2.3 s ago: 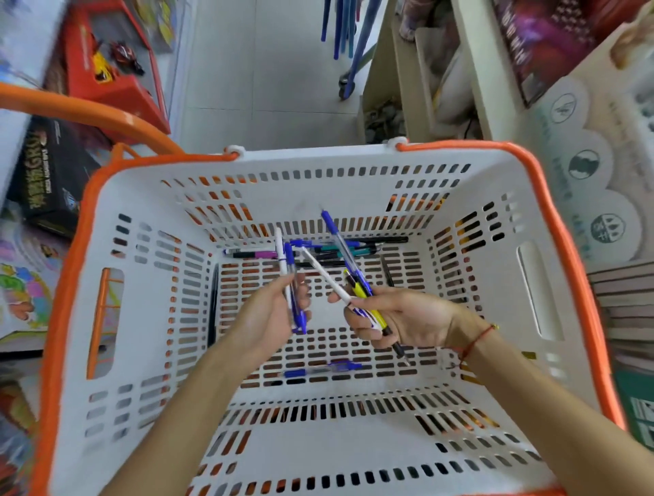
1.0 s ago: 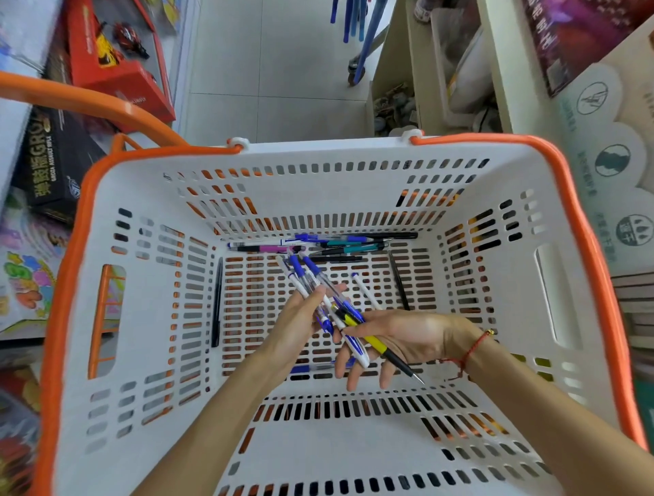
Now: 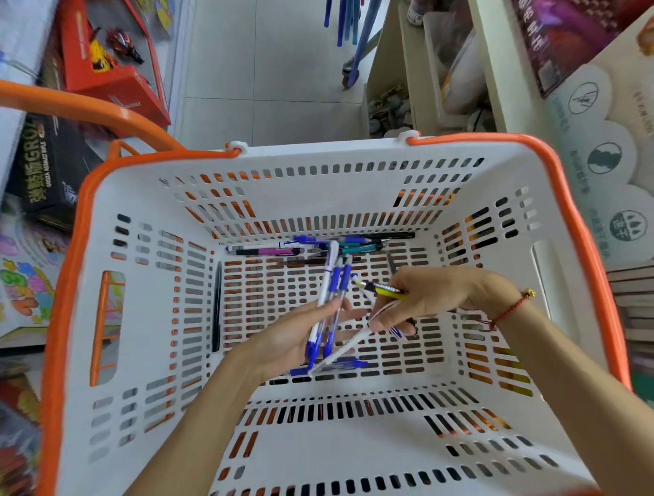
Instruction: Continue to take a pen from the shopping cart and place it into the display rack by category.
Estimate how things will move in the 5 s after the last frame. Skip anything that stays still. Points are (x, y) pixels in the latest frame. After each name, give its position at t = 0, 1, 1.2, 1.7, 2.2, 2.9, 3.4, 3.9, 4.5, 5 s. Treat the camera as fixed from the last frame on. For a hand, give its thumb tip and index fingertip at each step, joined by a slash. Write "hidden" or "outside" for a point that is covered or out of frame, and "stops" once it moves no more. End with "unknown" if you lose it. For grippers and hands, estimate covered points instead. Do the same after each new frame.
yellow and black pen: (386, 291) (392, 244) (368, 262) (362, 271) (369, 298) outside hidden hidden hidden hidden
white pen with blue logo: (324, 295) (332, 301) (329, 295) (295, 292) (326, 274) outside outside outside outside outside
white pen with blue logo: (353, 341) (354, 294) (331, 312) (302, 316) (332, 281) outside outside outside outside hidden
blue and clear pen: (327, 312) (314, 308) (313, 303) (288, 301) (315, 291) outside outside outside outside outside
blue and clear pen: (338, 308) (323, 306) (322, 298) hidden hidden hidden outside outside outside outside
left hand: (344, 298)/(359, 307) (339, 297)/(354, 290) (335, 289)/(349, 280) (309, 279)/(318, 290) (344, 272)/(357, 282) outside outside outside unknown
right hand: (367, 328)/(388, 334) (369, 241)/(368, 263) (345, 265)/(346, 274) (349, 278)/(342, 272) (363, 302)/(350, 264) outside unknown

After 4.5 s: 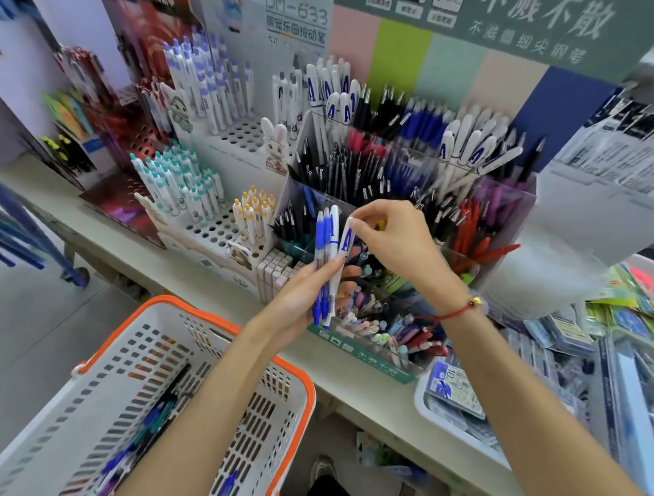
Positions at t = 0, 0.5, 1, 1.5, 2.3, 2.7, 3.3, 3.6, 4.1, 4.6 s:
white pen with blue logo: (333, 251) (312, 234) (307, 224) (310, 192) (358, 88) (346, 95) hidden hidden hidden hidden
white pen with blue logo: (338, 268) (400, 163) (352, 101) (335, 109) hidden hidden hidden hidden hidden hidden
blue and clear pen: (319, 266) (301, 241) (294, 237) (296, 216) (283, 210) (287, 216) (331, 228) (334, 242) (348, 229) (338, 225)
blue and clear pen: (326, 264) (308, 239) (301, 235) (303, 214) (291, 203) (299, 203) (345, 217) (374, 217) (447, 97) (444, 96)
left hand: (345, 255)/(358, 250) (323, 223)/(339, 216) (319, 222)/(335, 214) (314, 195)/(333, 197) (296, 188)/(314, 188) (300, 195)/(324, 195) (349, 213)/(367, 208) (351, 225)/(367, 223) (356, 202)/(377, 219) (343, 206)/(365, 220)
right hand: (349, 214)/(347, 217) (449, 140)/(456, 142) (370, 83)/(375, 87) (335, 109)/(338, 109) (367, 73)/(378, 46) (350, 111)/(351, 83) (354, 181)/(350, 185) (398, 185)/(402, 175) (473, 68)/(495, 53) (465, 65)/(483, 41)

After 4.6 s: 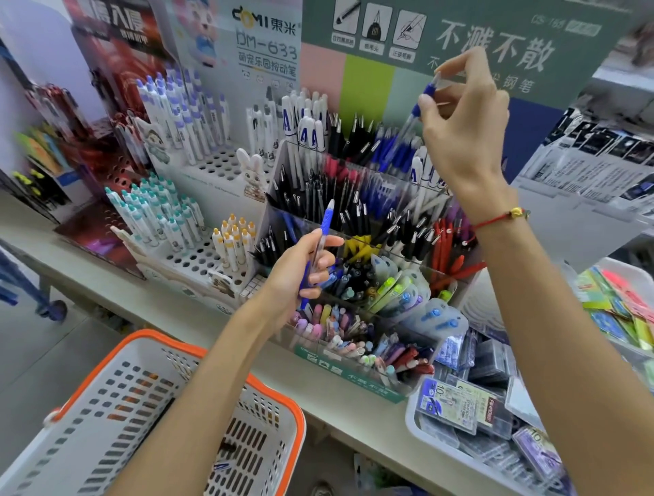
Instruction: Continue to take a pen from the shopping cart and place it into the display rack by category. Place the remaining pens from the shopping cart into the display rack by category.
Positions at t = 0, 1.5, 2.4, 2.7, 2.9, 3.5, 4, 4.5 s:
blue and clear pen: (409, 125) (404, 158) hidden hidden hidden hidden hidden hidden
white pen with blue logo: hidden hidden (216, 453) (216, 453) (216, 453) (245, 489) (188, 428) (206, 440)
teal and black pen: hidden hidden hidden (128, 473) (128, 473) (128, 473) (128, 473) (145, 484)
left hand: (321, 232)/(343, 245) (350, 199)/(350, 168) (127, 476)/(126, 458) outside outside outside outside outside
right hand: (426, 97)/(440, 75) (408, 122)/(413, 136) (163, 435)/(169, 434) (183, 464)/(188, 440) (190, 472)/(201, 423) outside (138, 485)/(114, 487) outside/(152, 495)

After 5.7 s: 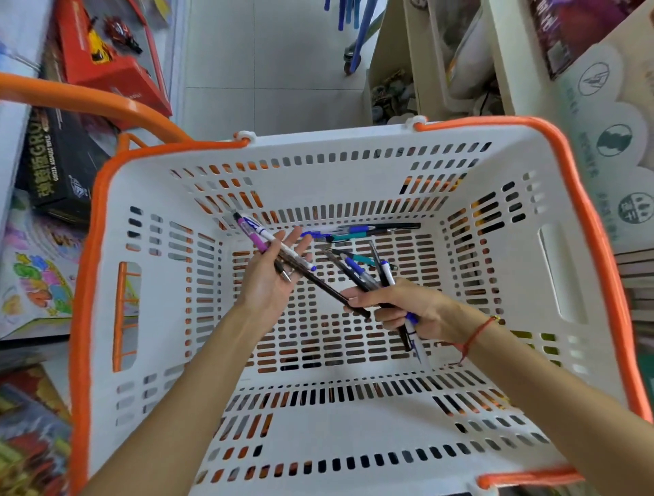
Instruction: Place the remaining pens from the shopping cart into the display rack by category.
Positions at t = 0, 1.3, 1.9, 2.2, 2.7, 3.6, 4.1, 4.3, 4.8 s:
blue and clear pen: (373, 284) (365, 272) (374, 249) (373, 247) (368, 257) (391, 266) (358, 271) (350, 282) (349, 309)
white pen with blue logo: (401, 307) (384, 300) (398, 287) (404, 283) (411, 288) (419, 298) (383, 318) (379, 321) (373, 334)
pink and black pen: (256, 240) (303, 243) (322, 272) (325, 280) (327, 292) (353, 267) (308, 301) (303, 302) (306, 312)
slim black pen: (322, 285) (327, 266) (324, 302) (322, 309) (323, 320) (293, 305) (301, 280) (302, 269) (308, 287)
slim black pen: (386, 286) (377, 280) (390, 266) (392, 263) (395, 273) (409, 282) (370, 295) (364, 303) (349, 307)
dark gray pen: (353, 274) (355, 264) hidden hidden hidden hidden (350, 271) (342, 282) (334, 286)
white pen with blue logo: (279, 245) (314, 254) (335, 266) (340, 273) (339, 289) (290, 279) (282, 261) (289, 247) (305, 241)
left hand: (280, 239)/(291, 227) (319, 254)/(326, 247) (336, 284)/(350, 274) (339, 294)/(350, 282) (337, 303)/(356, 309) (301, 270)/(313, 286) (305, 251)/(317, 268) (319, 237)/(332, 250) (336, 261)/(340, 279)
right hand: (350, 305)/(341, 305) (327, 287)/(350, 292) (349, 240)/(343, 259) (343, 262)/(355, 271) (343, 274)/(357, 287) (367, 279)/(369, 286) (340, 275)/(326, 290) (328, 290)/(332, 315) (323, 303)/(320, 314)

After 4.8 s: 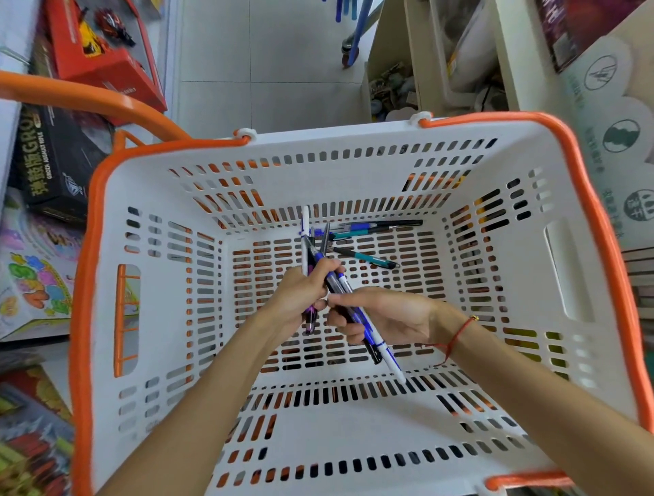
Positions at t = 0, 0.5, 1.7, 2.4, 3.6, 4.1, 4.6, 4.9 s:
blue and clear pen: (353, 310) (327, 297) outside outside outside outside outside outside
white pen with blue logo: (375, 332) (395, 278) outside hidden hidden hidden hidden hidden
pink and black pen: (309, 312) (304, 307) hidden hidden hidden hidden hidden outside
slim black pen: (311, 286) (314, 299) outside outside outside outside outside outside
slim black pen: (353, 307) (332, 321) hidden hidden hidden hidden hidden hidden
dark gray pen: (337, 286) (320, 310) hidden hidden hidden hidden hidden hidden
white pen with blue logo: (307, 240) (284, 248) outside outside hidden hidden hidden hidden
left hand: (338, 260)/(343, 278) (318, 261)/(321, 274) outside unknown
right hand: (326, 303)/(323, 315) (395, 240)/(379, 272) outside unknown

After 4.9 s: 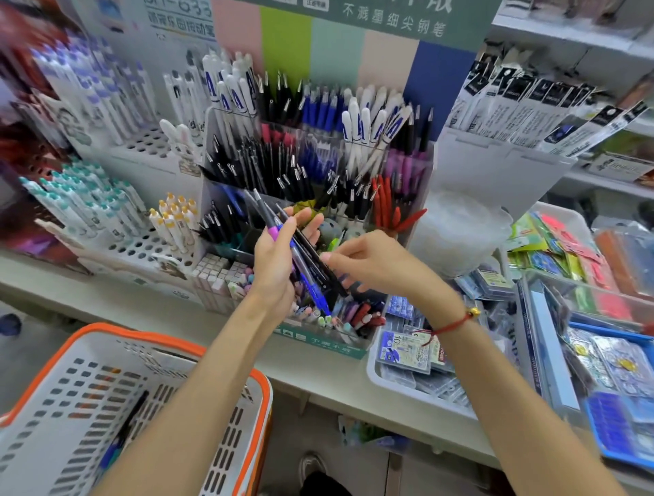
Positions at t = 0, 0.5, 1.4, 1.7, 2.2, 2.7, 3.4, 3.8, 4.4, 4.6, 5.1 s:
blue and clear pen: (305, 271) (266, 279) (260, 292) (251, 294) (252, 287) (242, 294) (229, 293) (229, 292) (231, 278) (234, 282) (255, 284)
pink and black pen: (274, 233) (231, 246) (244, 259) (237, 261) (237, 255) (230, 267) (221, 254) (226, 249) (219, 248) (221, 253) (249, 250)
slim black pen: (315, 261) (314, 160) (278, 161) (266, 158) hidden hidden hidden hidden hidden hidden hidden
slim black pen: hidden (266, 267) (262, 265) (255, 268) (255, 263) (274, 213) (277, 176) hidden hidden hidden hidden
dark gray pen: hidden hidden hidden hidden hidden hidden (233, 231) (237, 219) (287, 166) (275, 174) hidden
left hand: (293, 219)/(300, 210) (252, 232)/(254, 228) (261, 235)/(273, 223) (256, 240)/(270, 227) (256, 230)/(270, 220) (249, 237)/(268, 231) (243, 231)/(246, 236) (252, 228)/(272, 228) (224, 223)/(252, 224) (224, 233)/(248, 228) (255, 226)/(271, 239)
right hand: (320, 253)/(322, 264) (303, 172)/(310, 173) (256, 140)/(276, 125) (262, 127)/(263, 117) (251, 170)/(258, 182) (299, 157)/(295, 155) (265, 153)/(272, 149) (237, 182)/(236, 194) (291, 128)/(288, 133) (269, 149)/(273, 159) (260, 203)/(257, 217)

